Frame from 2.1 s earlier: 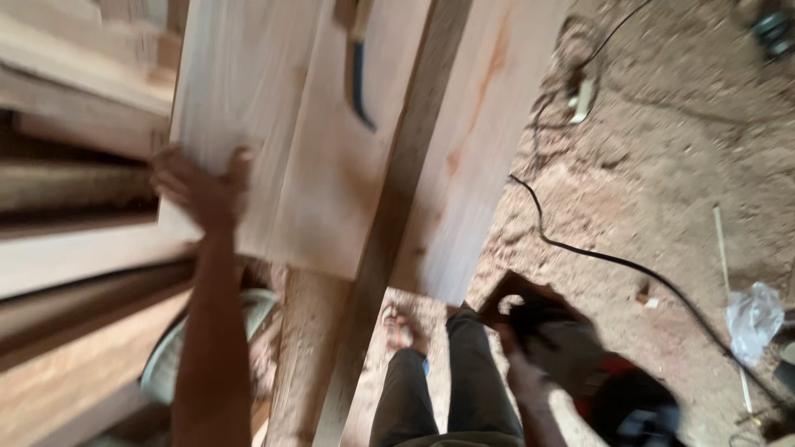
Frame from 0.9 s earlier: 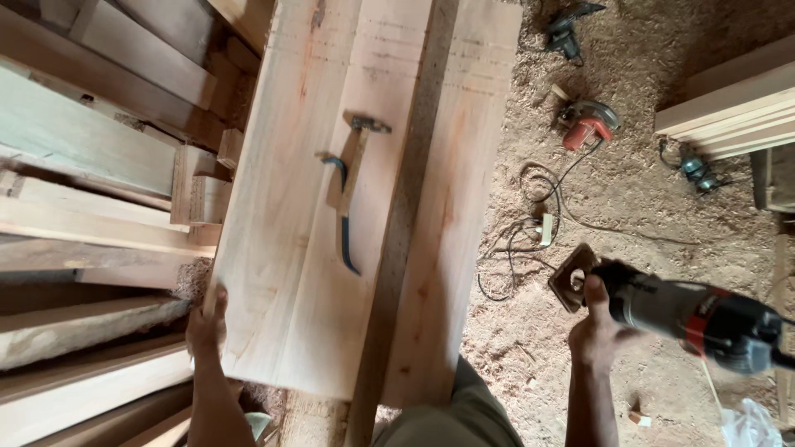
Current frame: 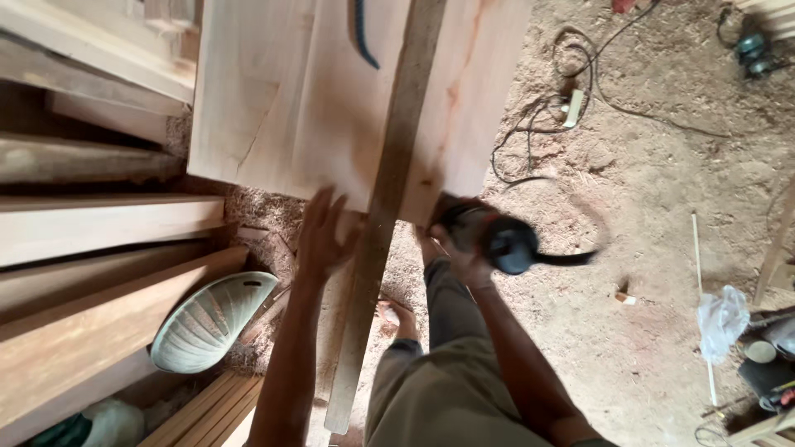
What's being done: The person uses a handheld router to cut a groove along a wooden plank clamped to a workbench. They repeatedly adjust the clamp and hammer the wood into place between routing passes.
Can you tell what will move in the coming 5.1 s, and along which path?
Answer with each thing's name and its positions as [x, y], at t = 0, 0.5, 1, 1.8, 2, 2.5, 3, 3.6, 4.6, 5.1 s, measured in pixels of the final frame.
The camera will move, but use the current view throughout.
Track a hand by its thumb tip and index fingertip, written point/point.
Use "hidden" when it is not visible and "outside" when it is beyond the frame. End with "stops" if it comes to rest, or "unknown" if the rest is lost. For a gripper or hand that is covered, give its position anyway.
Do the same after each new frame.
black and red handheld router: [487, 233] [438, 236] [440, 223] [446, 219] [448, 218] [450, 215] [450, 211] [456, 203] [471, 181] [477, 175]
left hand: [360, 229]/[338, 196] [348, 128]/[311, 98] [359, 88]/[313, 66] [365, 78]/[319, 52] [367, 74]/[320, 48] [365, 76]/[318, 50] [362, 79]/[315, 53] [362, 85]/[311, 57] [364, 98]/[318, 61] [366, 95]/[323, 57]
right hand: [459, 226]/[456, 207] [403, 226]/[444, 201] [407, 214]/[448, 186] [409, 209]/[452, 183] [411, 208]/[454, 182] [411, 208]/[452, 177] [411, 199]/[451, 173] [417, 193]/[459, 167] [427, 169]/[469, 145] [435, 163]/[476, 138]

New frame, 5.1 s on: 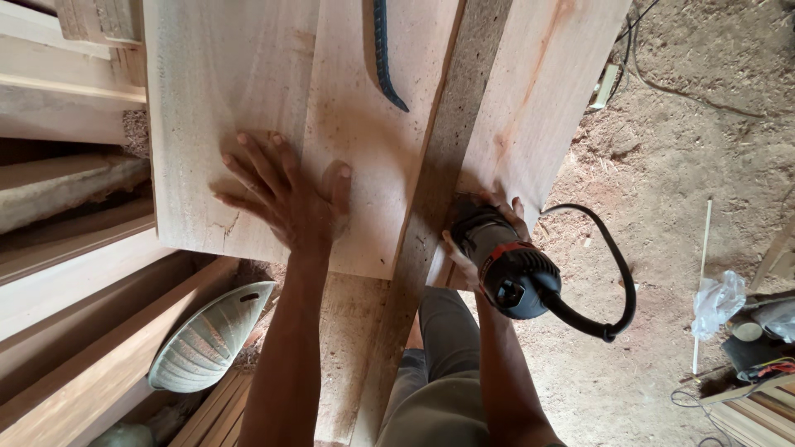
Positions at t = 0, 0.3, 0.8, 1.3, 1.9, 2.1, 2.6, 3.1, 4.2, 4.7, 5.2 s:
black and red handheld router: [502, 257] [510, 240] [522, 198] [535, 156] [556, 84] [560, 58] outside outside outside outside outside
left hand: [343, 165]/[272, 139] [343, 160]/[276, 132] [348, 153]/[276, 124] [348, 150]/[278, 121] [351, 136]/[277, 107] [350, 134]/[277, 103] [350, 135]/[280, 103] [352, 134]/[280, 105] [353, 122]/[287, 92] [362, 117]/[292, 82] [364, 110]/[300, 80]
right hand: [444, 239]/[497, 205] [448, 223]/[508, 187] [469, 181]/[509, 140] [540, 126]/[517, 102] [565, 37]/[554, 24] [575, 15]/outside [499, 3]/outside outside outside outside outside

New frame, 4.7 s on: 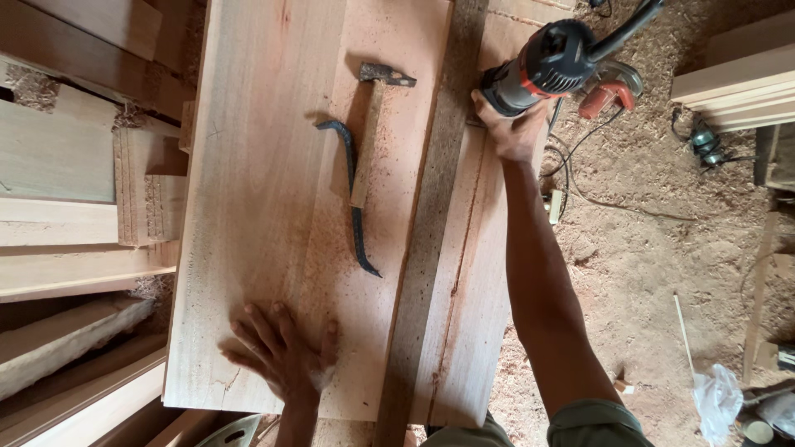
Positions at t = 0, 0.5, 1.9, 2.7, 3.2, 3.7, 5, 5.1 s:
black and red handheld router: [534, 72] [545, 34] outside outside outside outside outside outside
left hand: [330, 325]/[271, 304] [332, 318]/[278, 300] [330, 307]/[277, 290] [322, 304]/[267, 287] [359, 301]/[312, 279] [430, 243]/[391, 215] [324, 250]/[269, 241] [324, 247]/[270, 238]
right hand: [476, 98]/[497, 79] [485, 63]/[522, 41] outside outside outside outside outside outside

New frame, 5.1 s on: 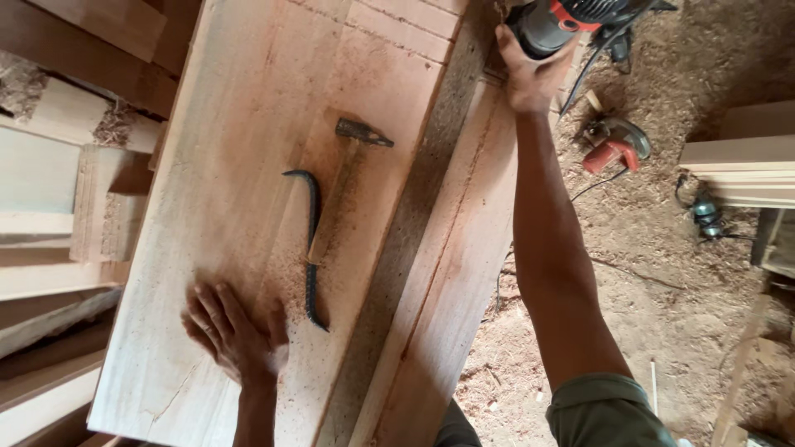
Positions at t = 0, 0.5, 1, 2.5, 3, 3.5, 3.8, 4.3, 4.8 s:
black and red handheld router: [559, 20] outside outside hidden outside [609, 259] [617, 424] outside [530, 364]
left hand: [270, 303]/[210, 284] [277, 297]/[221, 281] [279, 288]/[224, 272] [280, 288]/[226, 280] [270, 291]/[228, 287] [261, 318]/[229, 307] [422, 425]/[416, 389] outside [482, 407]/[460, 377]
right hand: [499, 36]/[547, 10] [506, 5]/outside outside outside outside [556, 229]/[600, 216] [562, 375]/[616, 366] [471, 420]/[517, 400] [490, 349]/[518, 332]

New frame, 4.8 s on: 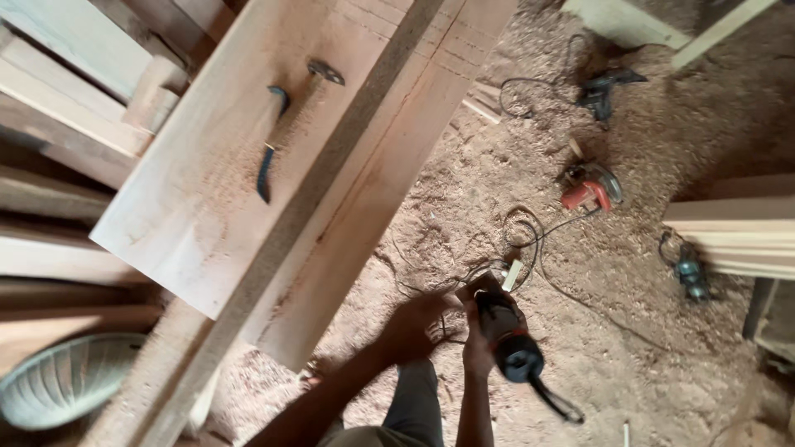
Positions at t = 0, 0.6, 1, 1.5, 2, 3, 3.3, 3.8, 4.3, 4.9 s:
black and red handheld router: [504, 333] [583, 273] [557, 233] [544, 199] [397, 21] [285, 75] [284, 80] [280, 78] [308, 86] [308, 86]
blue steel crowbar: [270, 148] [270, 148] [270, 148] [270, 148] [270, 148] [270, 148] [270, 148] [267, 204] [273, 232] [323, 256]
left hand: [454, 330]/[442, 301] [335, 239]/[274, 217] [340, 244]/[284, 220] [343, 247]/[283, 224] [348, 241]/[287, 223] [350, 257]/[292, 238] [307, 217]/[271, 207] [277, 255]/[273, 245] [311, 277]/[309, 278] [339, 315]/[330, 307]
right hand: [470, 310]/[500, 304] [584, 260]/[569, 249] [543, 227]/[528, 222] [525, 206]/[508, 204] [379, 14]/[366, 28] [257, 71]/[287, 98] [261, 77]/[289, 100] [259, 75]/[287, 97] [331, 213]/[339, 219] [370, 250]/[379, 246]

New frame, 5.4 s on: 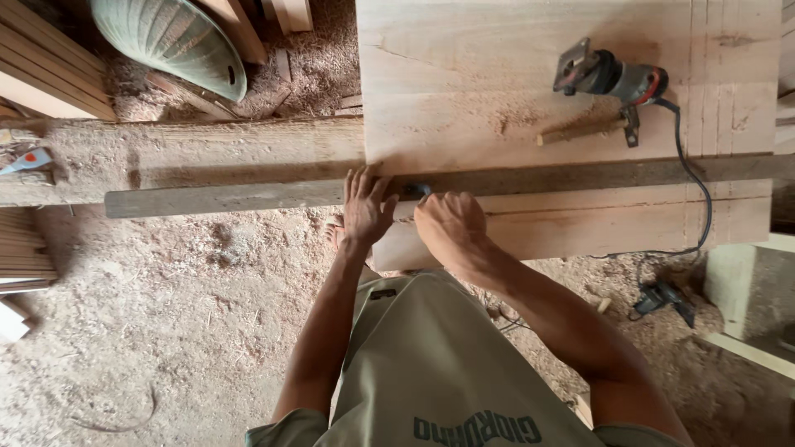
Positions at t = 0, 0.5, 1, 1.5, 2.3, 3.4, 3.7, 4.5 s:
blue steel crowbar: [422, 191] [454, 199] [457, 193] [457, 189] [465, 191] outside outside outside
left hand: [395, 196]/[384, 173] [390, 187]/[364, 171] [385, 183]/[365, 174] [383, 180]/[363, 174] [384, 174]/[364, 159] [498, 165]/[482, 135] [492, 157]/[479, 143] [517, 132]/[470, 114]
right hand: [440, 215]/[444, 223] [463, 205]/[489, 208] [472, 199]/[498, 201] [478, 195]/[499, 195] [479, 198]/[496, 195] outside outside outside

